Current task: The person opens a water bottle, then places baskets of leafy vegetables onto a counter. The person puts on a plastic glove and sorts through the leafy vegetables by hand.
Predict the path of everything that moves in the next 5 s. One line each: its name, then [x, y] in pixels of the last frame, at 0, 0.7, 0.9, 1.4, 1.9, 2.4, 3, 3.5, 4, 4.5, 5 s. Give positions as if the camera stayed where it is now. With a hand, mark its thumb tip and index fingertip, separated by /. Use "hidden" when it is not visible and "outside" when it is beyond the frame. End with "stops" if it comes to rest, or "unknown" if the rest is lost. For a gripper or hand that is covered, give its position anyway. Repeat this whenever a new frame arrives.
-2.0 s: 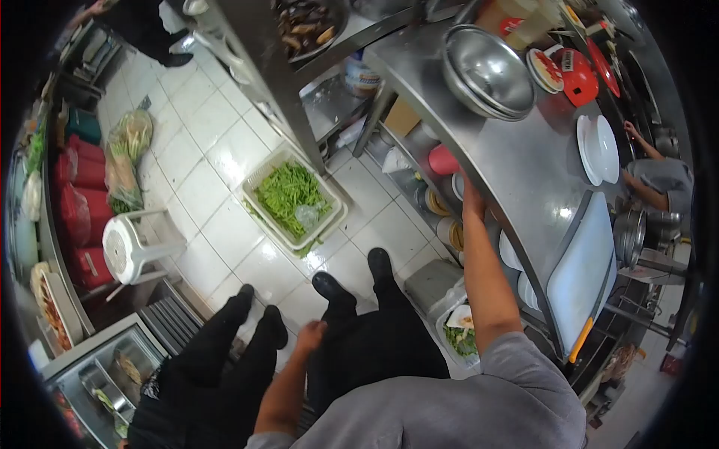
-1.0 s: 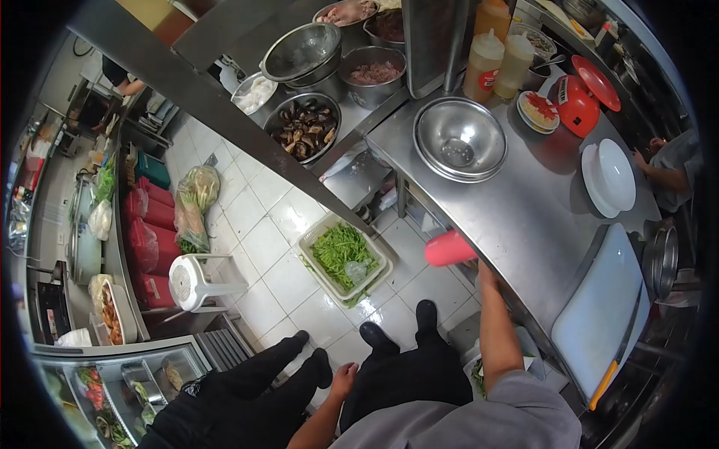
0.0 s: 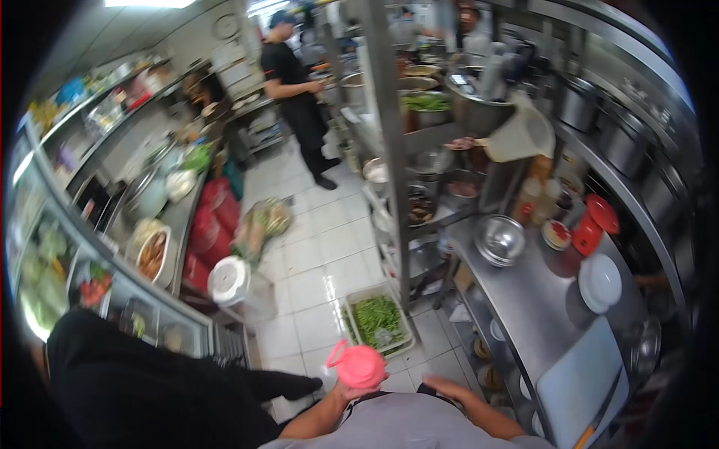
pink water bottle: [362, 372] [361, 375] [370, 375] [427, 358] [472, 375] [463, 378] [465, 378] [496, 362] [508, 363] [511, 392] [508, 369]
pink bottle lid with loop handle: [358, 363] [355, 360] [366, 358] [431, 332] [477, 322] [469, 328] [467, 335] [499, 312] [533, 313] [512, 349] [517, 335]
left hand: [356, 358]/[380, 360] [349, 378]/[373, 368] [381, 399]/[381, 371] [405, 355]/[432, 356] [449, 348]/[479, 302] [446, 363]/[488, 309] [463, 366]/[487, 323] [516, 344]/[506, 297] [496, 335]/[497, 285] [490, 392]/[533, 301] [504, 374]/[527, 299]
right hand: [424, 382]/[422, 377] [446, 405]/[447, 404] [452, 395]/[456, 392] [421, 387]/[445, 325] [484, 395]/[468, 328] [482, 387]/[446, 339] [462, 400]/[449, 344] [472, 390]/[506, 321] [495, 389]/[533, 315] [491, 416]/[506, 347] [483, 394]/[520, 321]

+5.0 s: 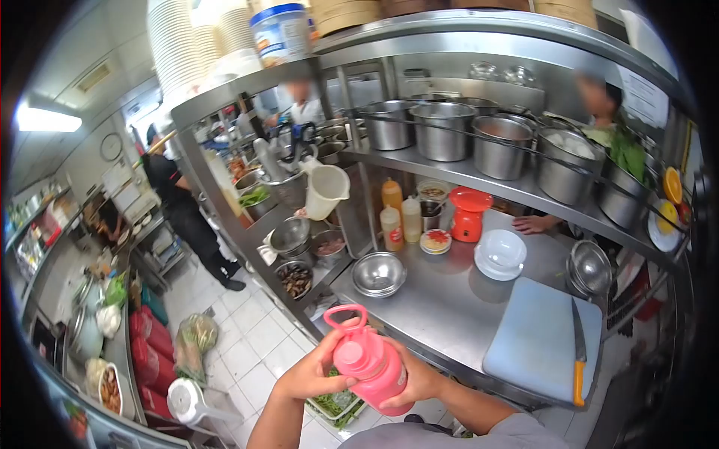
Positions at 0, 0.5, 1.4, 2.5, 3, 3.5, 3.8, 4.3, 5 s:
pink water bottle: [380, 379] [372, 384] [391, 348] [394, 340] [431, 362] [452, 367] [458, 368] [471, 361] [449, 340]
pink bottle lid with loop handle: [356, 351] [351, 354] [289, 381] [304, 445] stops
left hand: [358, 385]/[358, 320] [366, 391]/[352, 327] [303, 383]/[279, 373] [316, 437]/[316, 439] [314, 433]/[315, 435] [316, 440]/[316, 441] stops
right hand: [381, 407]/[380, 338] [376, 410]/[372, 340] [391, 384]/[404, 302] [394, 389]/[415, 293] [417, 411]/[454, 310] [443, 388]/[479, 333] [453, 380]/[480, 340] [488, 378]/[499, 354] [479, 372]/[497, 346]

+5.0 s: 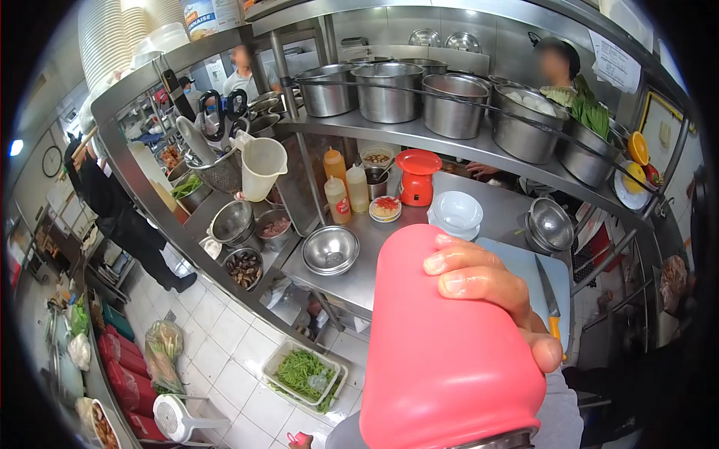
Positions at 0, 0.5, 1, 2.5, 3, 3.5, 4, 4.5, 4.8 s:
pink water bottle: [446, 339] [424, 331] [414, 332] [384, 435] [408, 430] [433, 385] [452, 347] [467, 312] [487, 286]
right hand: [485, 367]/[515, 342] [451, 386]/[506, 378] [425, 398]/[545, 389] outside/[412, 416] outside/[475, 400] [586, 423]/[573, 382] unknown

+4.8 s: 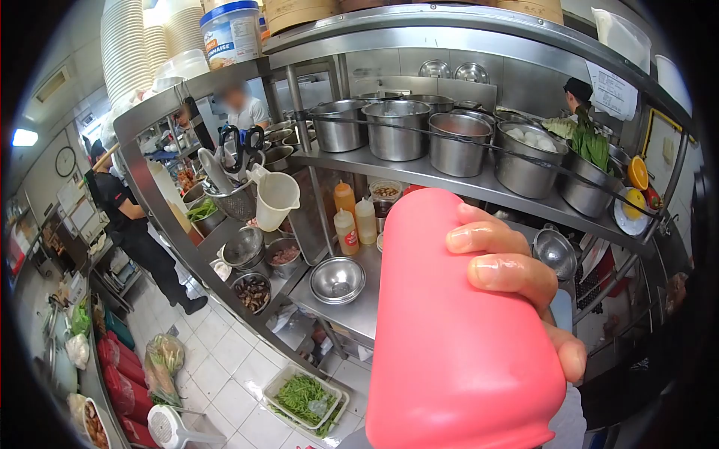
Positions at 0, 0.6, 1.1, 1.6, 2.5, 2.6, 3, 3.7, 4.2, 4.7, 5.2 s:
pink water bottle: [455, 320] [479, 289] [463, 283] [420, 336] [378, 365] [379, 361] [388, 367] [362, 374] [372, 387] [370, 385] [375, 391]
pink bottle lid with loop handle: hidden [302, 423] [296, 399] [286, 377] [356, 348] [353, 346] [364, 348] [339, 364] [344, 362] stops
left hand: [304, 437]/[309, 436] [294, 422]/[303, 416] [293, 404]/[299, 390] [282, 389]/[286, 366] [379, 360]/[346, 329] [379, 356]/[337, 326] [354, 360]/[319, 319] [367, 377]/[316, 348] [375, 380]/[333, 345] [372, 378]/[335, 348] [371, 383]/[340, 352]
right hand: [572, 408]/[541, 327] [577, 382]/[547, 278] [536, 363]/[547, 264] [417, 365]/[433, 288] [382, 393]/[379, 332] [381, 389]/[384, 329] [388, 397]/[386, 332] [368, 402]/[366, 344] [378, 411]/[356, 351] [376, 409]/[351, 351] [377, 412]/[347, 359]

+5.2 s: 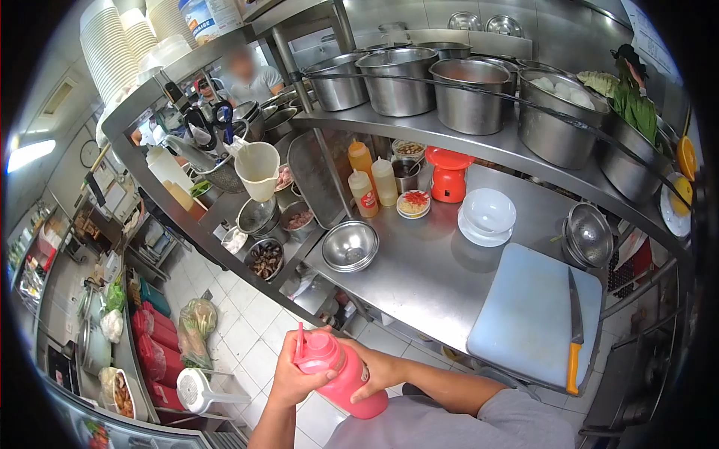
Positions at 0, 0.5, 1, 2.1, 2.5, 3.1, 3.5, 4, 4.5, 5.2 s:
pink bottle lid with loop handle: [319, 349] [329, 338] [349, 342] hidden hidden hidden hidden hidden hidden hidden
left hand: [340, 375]/[316, 335] [345, 363]/[317, 316] [314, 408]/[301, 397] [297, 428]/[295, 430] [304, 419]/[304, 421] [325, 414]/[325, 418] [331, 422]/[332, 424] [334, 424]/[336, 426] stops
right hand: [352, 402]/[332, 340] [346, 389]/[340, 331] [352, 374]/[359, 346] [380, 284]/[388, 278] [385, 340]/[395, 331] [370, 308]/[372, 294] [382, 304]/[386, 290] [384, 303]/[387, 291] [391, 298]/[392, 289] [391, 370]/[390, 367]

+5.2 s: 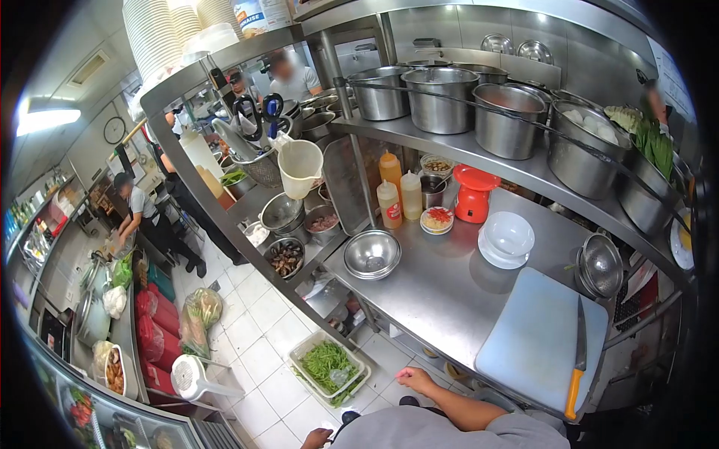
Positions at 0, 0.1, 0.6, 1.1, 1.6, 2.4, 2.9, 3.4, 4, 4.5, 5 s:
left hand: [330, 431]/[331, 434] [330, 432]/[332, 435] [332, 428]/[334, 428] [342, 394]/[342, 393] [331, 426]/[329, 424] [334, 429]/[332, 431] [334, 431]/[334, 435] [335, 432]/[333, 434] [332, 437]/[331, 440] [326, 441]/[326, 444] [333, 432]/[332, 434]
right hand: [396, 380]/[396, 378] [399, 380]/[398, 378] [402, 384]/[403, 385] [412, 405]/[425, 405] [444, 414]/[451, 414] [389, 348]/[388, 342] [401, 323]/[406, 308] stops

